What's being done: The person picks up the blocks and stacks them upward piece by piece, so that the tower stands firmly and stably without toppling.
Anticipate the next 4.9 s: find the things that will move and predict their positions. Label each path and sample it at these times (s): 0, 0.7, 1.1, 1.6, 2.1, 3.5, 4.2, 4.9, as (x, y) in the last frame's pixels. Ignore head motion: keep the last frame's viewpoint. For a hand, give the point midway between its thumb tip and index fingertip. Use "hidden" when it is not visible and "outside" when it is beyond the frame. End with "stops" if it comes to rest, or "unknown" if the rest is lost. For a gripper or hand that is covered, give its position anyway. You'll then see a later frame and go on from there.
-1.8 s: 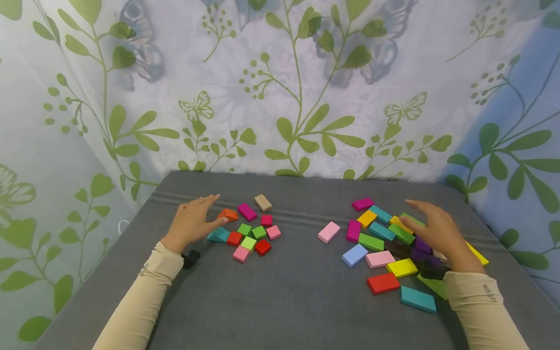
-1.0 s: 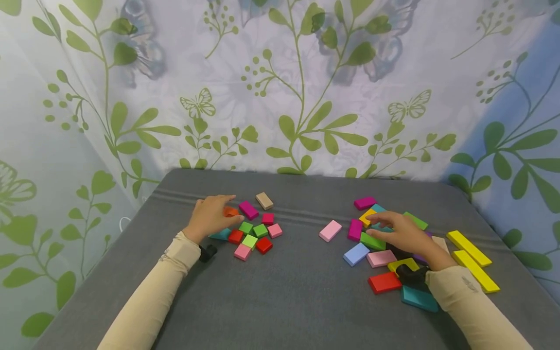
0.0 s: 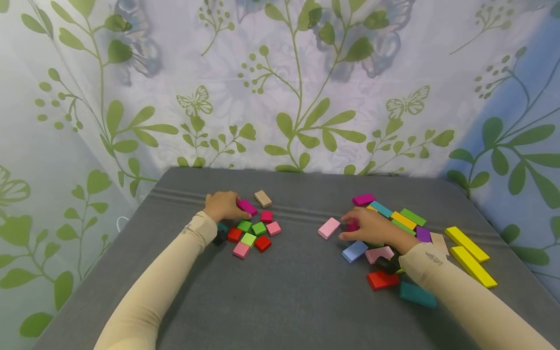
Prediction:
magenta rectangular block: (248, 207) (247, 207) (248, 202) (272, 221) (291, 252) (295, 257) stops
pink rectangular block: (328, 228) (328, 228) (325, 229) (320, 236) (313, 250) (310, 258) stops
left hand: (247, 211) (248, 209) (250, 204) (275, 224) (295, 253) (296, 260) (289, 225) (265, 190)
right hand: (345, 231) (336, 233) (333, 233) (327, 239) (320, 252) (325, 255) (364, 248) (365, 256)

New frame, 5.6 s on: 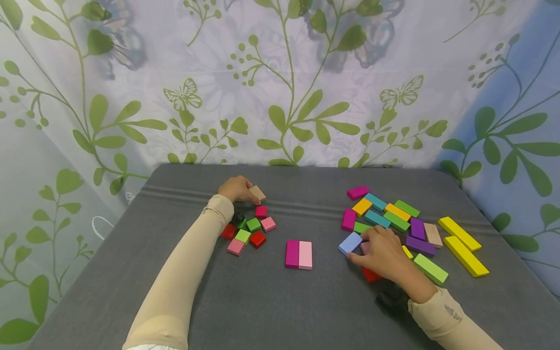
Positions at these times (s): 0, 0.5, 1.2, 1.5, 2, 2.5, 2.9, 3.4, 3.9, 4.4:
tan wooden block: (257, 193) (263, 192) (279, 206) (287, 215) (302, 232) (318, 250) (320, 255) stops
light blue block: (350, 243) (349, 242) (345, 243) (344, 243) (342, 247) (338, 251) (337, 256) (333, 256) stops
left hand: (258, 196) (264, 193) (281, 208) (289, 217) (304, 235) (321, 252) (322, 257) (321, 258) (320, 257) (315, 250)
right hand: (359, 251) (359, 246) (355, 246) (355, 246) (351, 249) (348, 252) (346, 257) (341, 259) (339, 259) (356, 223)

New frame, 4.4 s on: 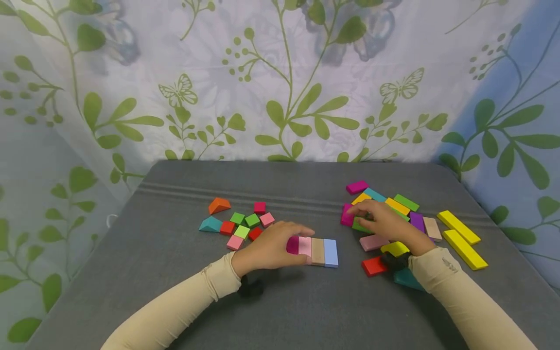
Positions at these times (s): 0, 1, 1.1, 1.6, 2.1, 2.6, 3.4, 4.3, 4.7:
magenta rectangular block: (347, 215) (331, 217) (328, 217) (313, 225) (302, 231) stops
green rectangular block: (361, 226) (361, 226) (361, 226) (361, 226) (361, 226) (361, 226) (361, 226) (345, 232) (332, 235)
left hand: (316, 249) (290, 249) (290, 251) (290, 251) (290, 252) (290, 253) (291, 247) stops
right hand: (356, 220) (345, 219) (341, 219) (326, 226) (316, 234) (314, 235) (369, 225) (357, 231) (344, 233)

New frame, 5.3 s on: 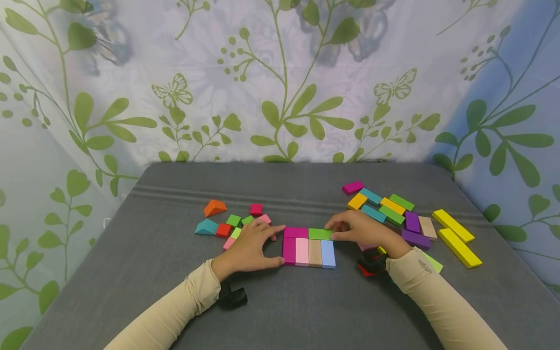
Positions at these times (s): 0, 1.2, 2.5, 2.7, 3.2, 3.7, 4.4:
red rectangular block: (366, 271) (366, 271) (324, 277) (313, 277) (297, 272) stops
right hand: (333, 235) (385, 262) (338, 281) (326, 282) (312, 278) (310, 276) (328, 269)

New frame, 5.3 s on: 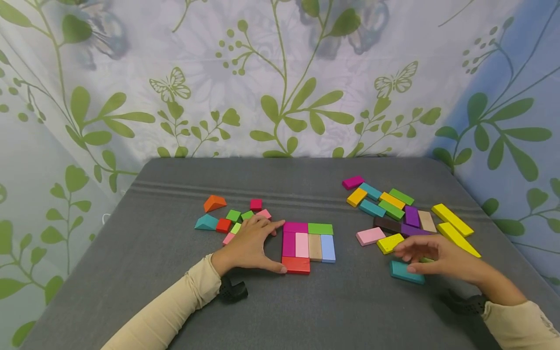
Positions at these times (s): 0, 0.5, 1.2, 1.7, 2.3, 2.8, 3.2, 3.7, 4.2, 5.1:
teal rectangular block: (407, 272) (408, 272) (371, 276) (344, 270) (327, 268) stops
pink rectangular block: (370, 236) (370, 236) (370, 236) (370, 236) (370, 236) (370, 236) (370, 236) (368, 235) (354, 236) (316, 237)
right hand: (407, 260) (422, 274) (386, 276) (359, 272) (344, 270) (342, 269) (368, 240) (372, 238) (357, 240) (325, 240)

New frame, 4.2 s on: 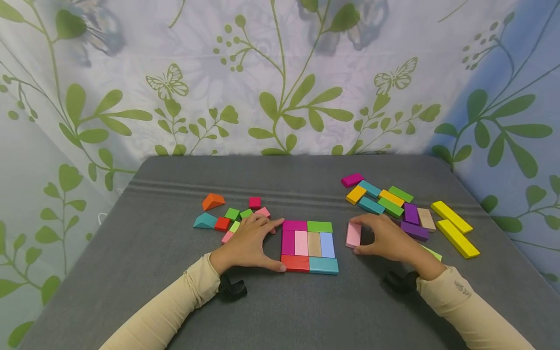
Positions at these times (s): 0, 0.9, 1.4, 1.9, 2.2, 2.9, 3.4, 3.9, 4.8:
pink rectangular block: (353, 234) (316, 235) (297, 240) stops
golden yellow block: (356, 194) (356, 194) (356, 194) (356, 194) (356, 194) (356, 194) (355, 196) (349, 205) (329, 238)
right hand: (357, 238) (325, 239) (306, 243) (304, 243) (315, 222) (363, 192) (363, 197) (355, 205) (335, 239)

